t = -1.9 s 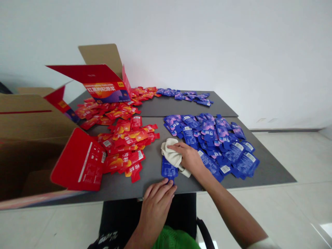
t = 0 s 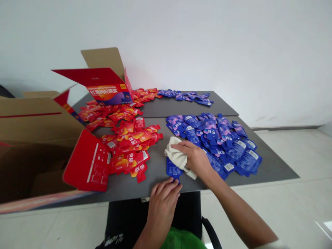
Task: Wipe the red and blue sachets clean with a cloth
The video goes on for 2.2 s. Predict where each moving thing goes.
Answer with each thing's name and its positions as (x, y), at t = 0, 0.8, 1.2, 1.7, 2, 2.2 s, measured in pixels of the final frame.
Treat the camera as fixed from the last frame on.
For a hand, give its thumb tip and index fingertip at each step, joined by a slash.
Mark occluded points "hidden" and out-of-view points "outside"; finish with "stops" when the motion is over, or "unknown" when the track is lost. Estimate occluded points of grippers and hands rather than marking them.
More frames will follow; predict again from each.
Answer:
off-white cloth: (177, 154) (176, 179) (178, 150) (211, 186) (213, 191) (213, 192)
blue sachet: (174, 167) (173, 154) (174, 164) (176, 157) (176, 153) (179, 154)
left hand: (176, 191)/(182, 185) (175, 191)/(180, 192) (179, 191)/(183, 185) (178, 169)/(174, 154) (173, 162)/(173, 166) (172, 161)/(171, 164)
right hand: (180, 154)/(170, 146) (181, 179)/(168, 171) (182, 150)/(174, 143) (209, 183)/(208, 172) (214, 190)/(208, 178) (214, 192)/(208, 179)

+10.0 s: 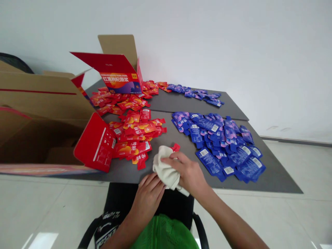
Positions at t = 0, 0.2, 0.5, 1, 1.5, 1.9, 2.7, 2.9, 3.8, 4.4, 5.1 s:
off-white cloth: (167, 168) (172, 157) (166, 169) (165, 173) (166, 170) (178, 156) (167, 170) (178, 146) (166, 172) (167, 172) (196, 171)
red sachet: (175, 149) (166, 167) (175, 150) (174, 152) (174, 151) (167, 165) (175, 150) (169, 162) (174, 151) (175, 151) (173, 160)
left hand: (163, 185)/(169, 181) (163, 184)/(170, 177) (163, 185)/(168, 180) (163, 185)/(168, 182) (163, 184)/(168, 182) (163, 184)/(170, 177) (163, 185)/(168, 180) (164, 184)/(170, 175) (162, 185)/(168, 181) (163, 184)/(168, 179) (172, 160)/(173, 151)
right hand: (172, 167)/(163, 158) (178, 159)/(168, 151) (172, 167)/(163, 158) (172, 170)/(163, 161) (173, 168)/(163, 159) (179, 155)/(171, 146) (173, 170)/(163, 162) (182, 149)/(174, 140) (173, 173)/(162, 164) (173, 172)/(163, 162) (198, 168)/(198, 158)

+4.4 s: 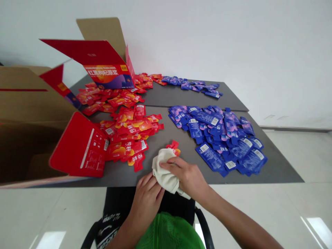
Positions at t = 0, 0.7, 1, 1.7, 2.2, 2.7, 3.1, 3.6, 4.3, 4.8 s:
off-white cloth: (166, 172) (197, 170) (204, 182) (207, 179) (176, 170) (183, 149) (178, 145) (175, 155) (176, 142) (174, 158)
red sachet: (174, 149) (172, 159) (174, 156) (178, 157) (178, 148) (175, 160) (175, 160) (173, 167) (174, 160) (174, 160)
left hand: (163, 184)/(168, 179) (171, 159)/(172, 149) (177, 153)/(175, 143) (168, 179)/(176, 176) (172, 186)/(179, 182) (172, 184)/(179, 180) (172, 183)/(179, 180) (172, 185)/(179, 181) stops
right hand: (173, 171)/(162, 162) (200, 166)/(199, 155) (205, 177)/(201, 168) (211, 176)/(206, 169) (183, 169)/(174, 161) (184, 151)/(177, 140) (183, 147)/(173, 139) (179, 156)/(169, 147) (182, 143)/(173, 135) (179, 160)/(169, 151)

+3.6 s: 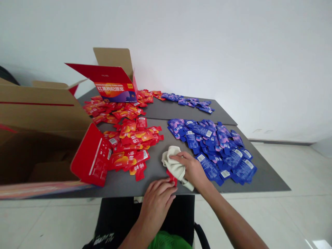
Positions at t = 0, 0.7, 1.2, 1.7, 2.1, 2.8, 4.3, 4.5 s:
off-white cloth: (174, 164) (175, 152) (173, 167) (175, 172) (176, 151) hidden hidden hidden
red sachet: (172, 176) (174, 169) (174, 168) (174, 168) (175, 167) (179, 157) (134, 142) (135, 142)
left hand: (172, 194)/(178, 189) (172, 193)/(178, 188) (173, 195)/(178, 189) (174, 193)/(178, 190) (173, 194)/(178, 189) (183, 167)/(179, 156) (130, 147)/(136, 139) (130, 148)/(135, 139)
right hand: (178, 165)/(169, 157) (180, 152)/(172, 145) (178, 169)/(169, 160) (180, 172)/(170, 161) (181, 152)/(174, 144) unknown

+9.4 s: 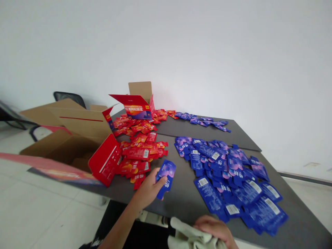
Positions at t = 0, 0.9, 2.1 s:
off-white cloth: (192, 237) (200, 223) (177, 172)
blue sachet: (166, 176) (171, 189) (169, 188)
left hand: (168, 176)/(166, 173) (174, 228)/(179, 212) (161, 217)/(167, 217)
right hand: (199, 233)/(191, 231) (204, 218)/(201, 211) (183, 175)/(175, 165)

